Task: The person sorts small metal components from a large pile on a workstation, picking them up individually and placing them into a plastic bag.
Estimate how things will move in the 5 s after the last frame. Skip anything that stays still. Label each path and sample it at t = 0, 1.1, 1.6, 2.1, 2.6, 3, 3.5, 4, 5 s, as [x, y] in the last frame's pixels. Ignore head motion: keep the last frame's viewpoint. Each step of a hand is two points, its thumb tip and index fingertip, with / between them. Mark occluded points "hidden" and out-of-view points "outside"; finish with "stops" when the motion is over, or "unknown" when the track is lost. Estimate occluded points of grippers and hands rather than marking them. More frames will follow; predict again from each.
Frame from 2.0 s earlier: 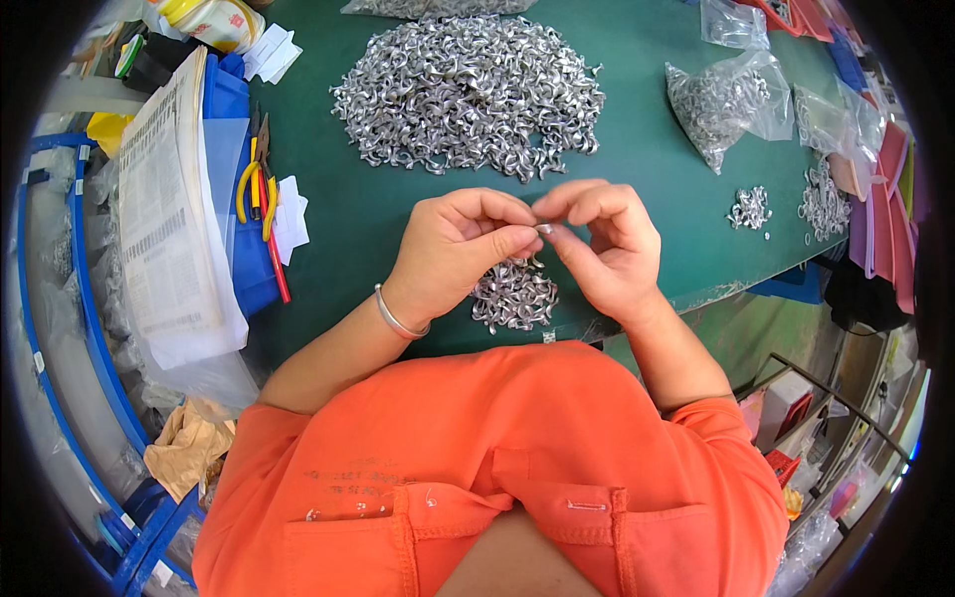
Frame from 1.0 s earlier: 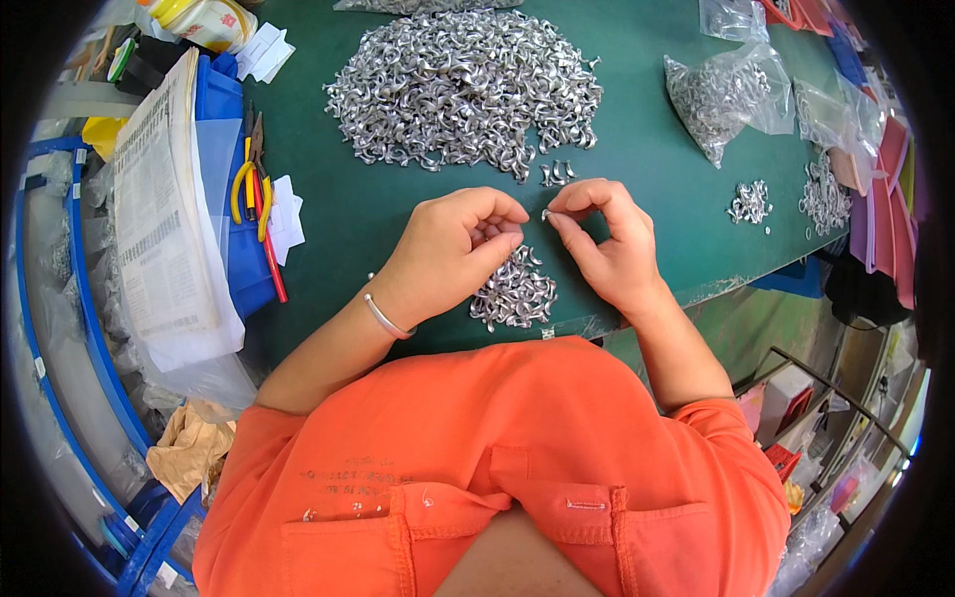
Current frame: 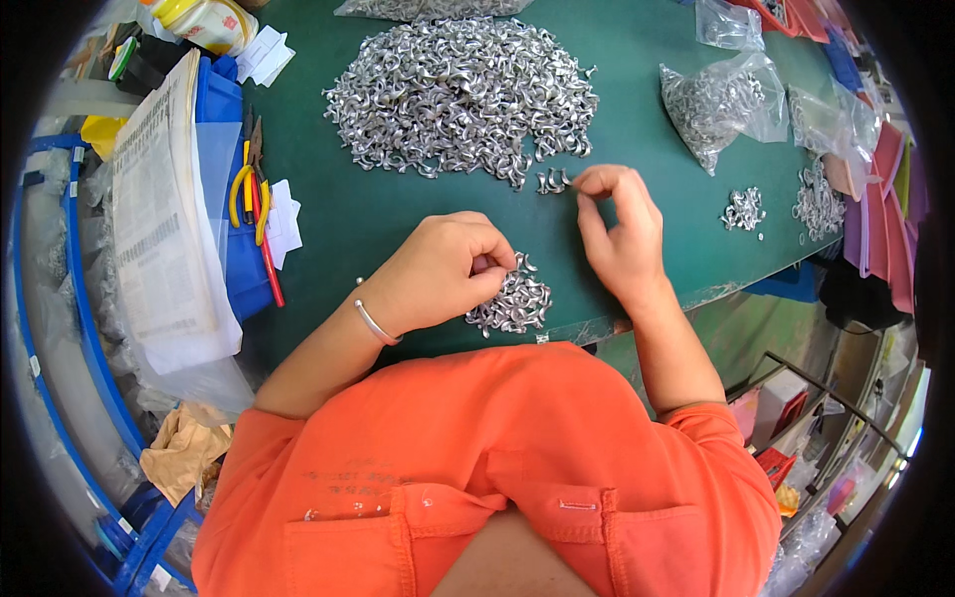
small curved metal component: [567, 181] [539, 232] [525, 257] hidden hidden hidden hidden hidden hidden
small curved metal component: hidden [551, 200] [535, 217] [528, 230] [526, 228] [532, 233] hidden hidden hidden
small curved metal component: hidden [541, 180] [541, 180] [541, 180] [538, 186] [550, 211] [530, 244] [535, 241] hidden
small curved metal component: hidden hidden hidden hidden hidden [549, 177] [549, 177] [551, 177] [516, 226]
left hand: [502, 267]/[504, 265] [521, 247]/[522, 237] [511, 254]/[511, 250] [519, 232]/[519, 231] [507, 236]/[506, 229] [500, 241]/[509, 240] [521, 239]/[523, 226] [514, 251]/[515, 246] [509, 232]/[498, 184]
right hand: [584, 199]/[585, 189] [566, 205]/[574, 205] [548, 225]/[560, 221] [537, 236]/[553, 238] [544, 189]/[554, 185] [551, 217]/[576, 199] [540, 246]/[569, 240] [559, 189]/[566, 182] [538, 197]/[526, 190]

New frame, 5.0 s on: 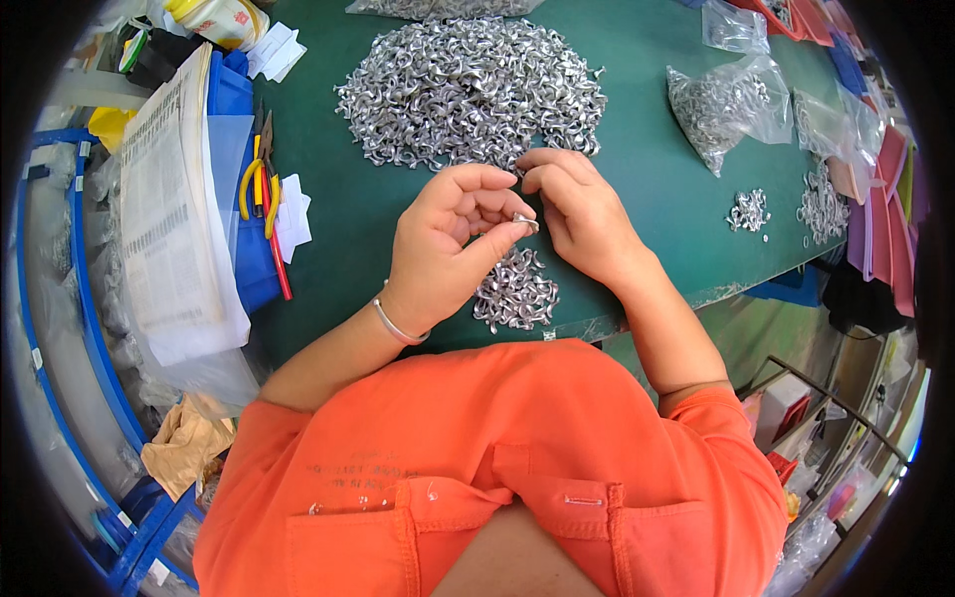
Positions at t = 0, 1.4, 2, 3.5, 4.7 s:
small curved metal component: hidden [562, 178] [765, 107] hidden hidden
small curved metal component: hidden hidden hidden [552, 201] [528, 215]
left hand: [518, 228]/[508, 180] [520, 234]/[524, 218] [516, 216]/[521, 205] [522, 229]/[520, 215] [519, 226]/[514, 189]
right hand: [546, 195]/[535, 188] [574, 179]/[575, 168] [759, 110]/[768, 114] [558, 207]/[568, 199] [543, 200]/[543, 190]

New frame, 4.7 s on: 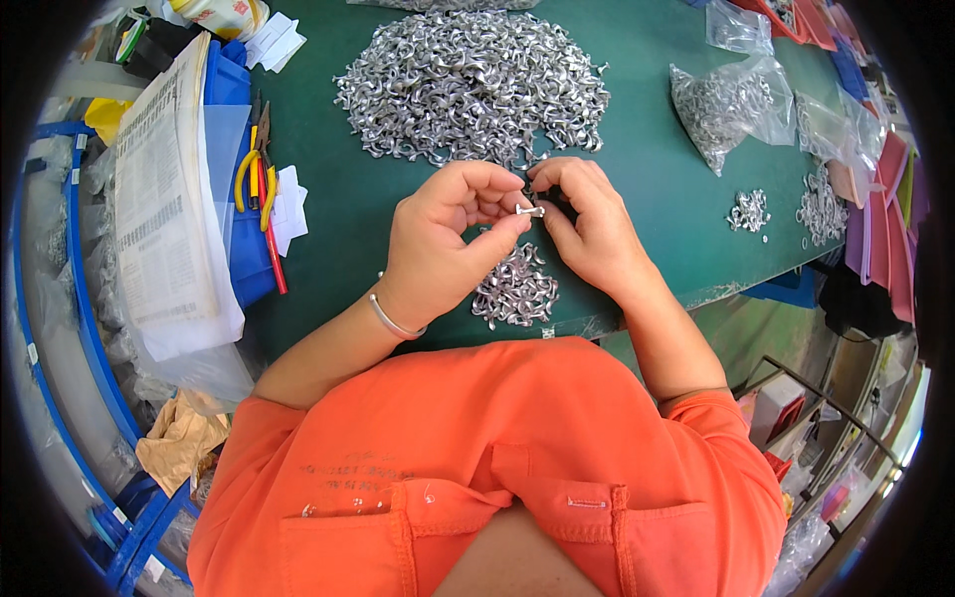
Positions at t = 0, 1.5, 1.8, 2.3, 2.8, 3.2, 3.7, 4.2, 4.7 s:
small curved metal component: hidden [548, 191] [551, 209] [538, 215] [518, 250] hidden hidden hidden hidden
small curved metal component: hidden hidden hidden hidden [564, 221] [558, 224] [546, 220] [542, 227] [540, 217]
left hand: [520, 221]/[517, 184] [505, 244]/[505, 238] [531, 216]/[532, 202] [524, 222]/[516, 186] [504, 250]/[510, 242] [525, 231]/[529, 220] [533, 228]/[528, 200] [528, 227]/[533, 209] [515, 227]/[526, 213]
right hand: [544, 196]/[545, 186] [561, 192]/[570, 184] [554, 216]/[578, 207] [566, 212]/[581, 198] [567, 215]/[579, 199] [564, 227]/[583, 217] [560, 234]/[575, 249] [568, 232]/[578, 244] [538, 226]/[568, 211]

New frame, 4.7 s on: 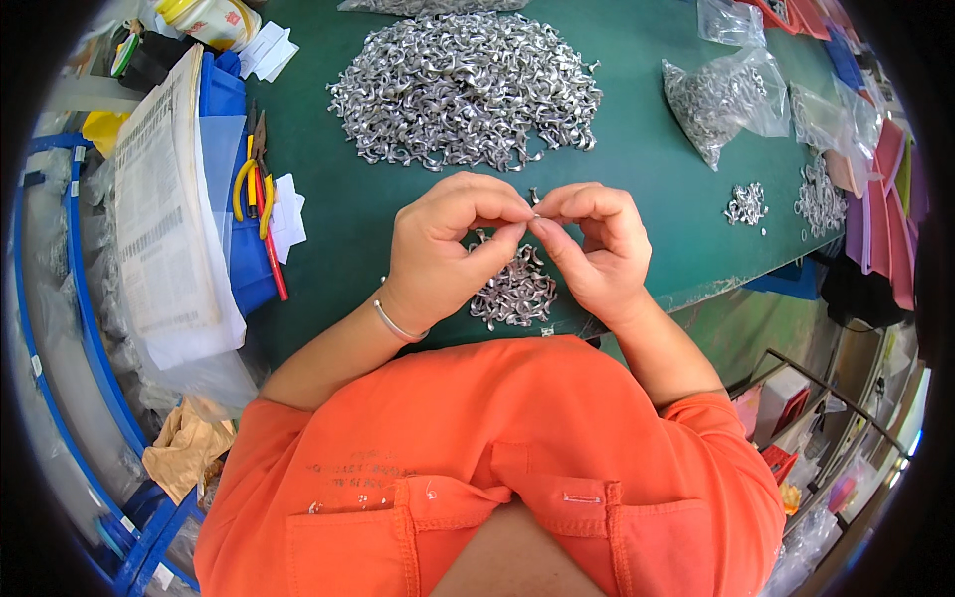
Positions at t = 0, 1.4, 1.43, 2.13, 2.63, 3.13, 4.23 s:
small curved metal component: [534, 194] [527, 225] [526, 224] hidden hidden hidden hidden
small curved metal component: hidden [539, 172] [541, 174] [523, 220] [509, 211] [515, 218] hidden
left hand: [509, 228]/[519, 214] [506, 231]/[507, 220] [506, 231]/[507, 221] [528, 237]/[526, 209] [509, 222]/[505, 202] [509, 228]/[509, 215] [488, 217]/[484, 199]
right hand: [532, 227]/[561, 210] [552, 176]/[554, 169] [552, 179]/[556, 172] [553, 230]/[564, 241] [535, 194]/[520, 186] [517, 229]/[532, 206] [512, 206]/[531, 194]

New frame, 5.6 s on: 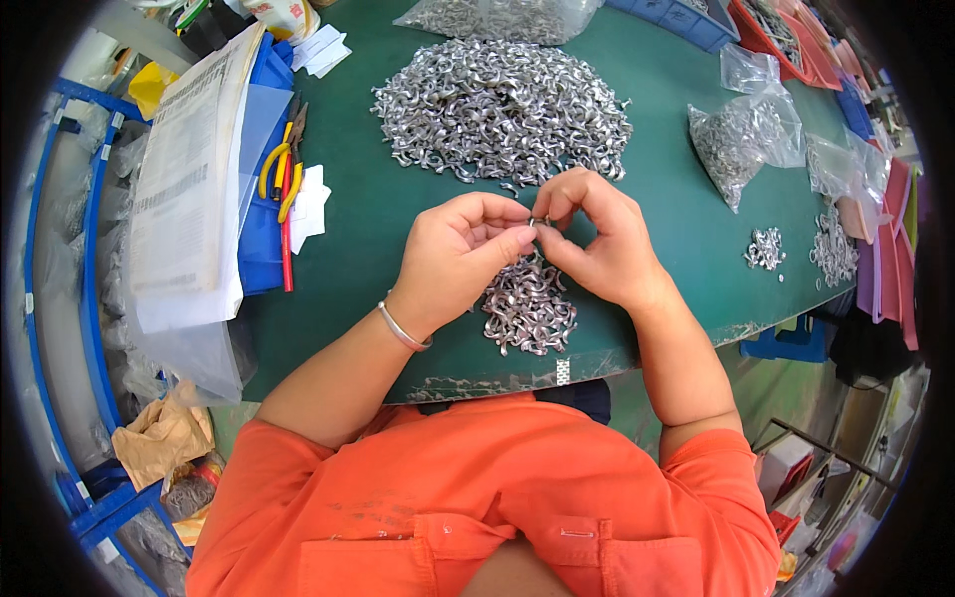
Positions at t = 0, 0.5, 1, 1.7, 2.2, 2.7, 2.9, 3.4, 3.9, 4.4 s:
small curved metal component: hidden hidden hidden [533, 196] [547, 201] [542, 213] [537, 247] hidden hidden hidden
small curved metal component: hidden hidden hidden hidden hidden hidden [566, 198] [542, 206] [541, 225] [535, 237]
left hand: [522, 229]/[522, 212] [490, 203]/[494, 188] [506, 211]/[504, 202] [520, 200]/[520, 179] [528, 215]/[523, 182] [531, 222]/[534, 195] [523, 254]/[530, 241] [525, 223]/[528, 201] [530, 232]/[533, 206] [527, 239]/[528, 203]
right hand: [540, 228]/[553, 208] [571, 201]/[571, 192] [555, 200]/[558, 198] [689, 132]/[688, 126] [552, 209]/[575, 208] [552, 216]/[572, 222] [585, 209]/[598, 199] [555, 214]/[574, 211] [563, 229]/[580, 229] [572, 201]/[588, 199]

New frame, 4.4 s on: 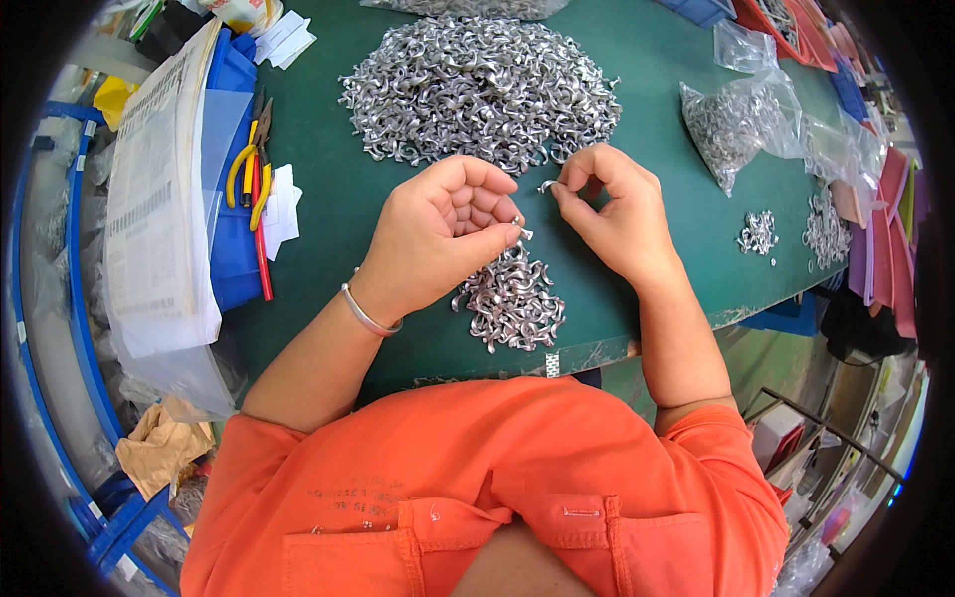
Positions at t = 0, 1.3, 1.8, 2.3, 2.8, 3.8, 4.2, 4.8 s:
small curved metal component: [546, 185] [514, 204] [675, 117] hidden hidden hidden hidden hidden
small curved metal component: hidden hidden hidden hidden [525, 206] [530, 271] hidden hidden
small curved metal component: hidden hidden hidden hidden hidden [548, 171] [541, 182] [521, 203]
left hand: [513, 234]/[514, 195] [510, 217]/[503, 184] [494, 216]/[493, 197] [485, 188]/[484, 173] [508, 197]/[516, 193] [514, 262]/[518, 257] [509, 219]/[509, 203] [504, 207]/[510, 193]
right hand: [560, 189]/[578, 187] [530, 208]/[550, 197] [686, 140]/[706, 164] [547, 204]/[558, 195] [536, 206]/[560, 203] [573, 179]/[574, 170] [553, 197]/[562, 181] [553, 189]/[554, 182]

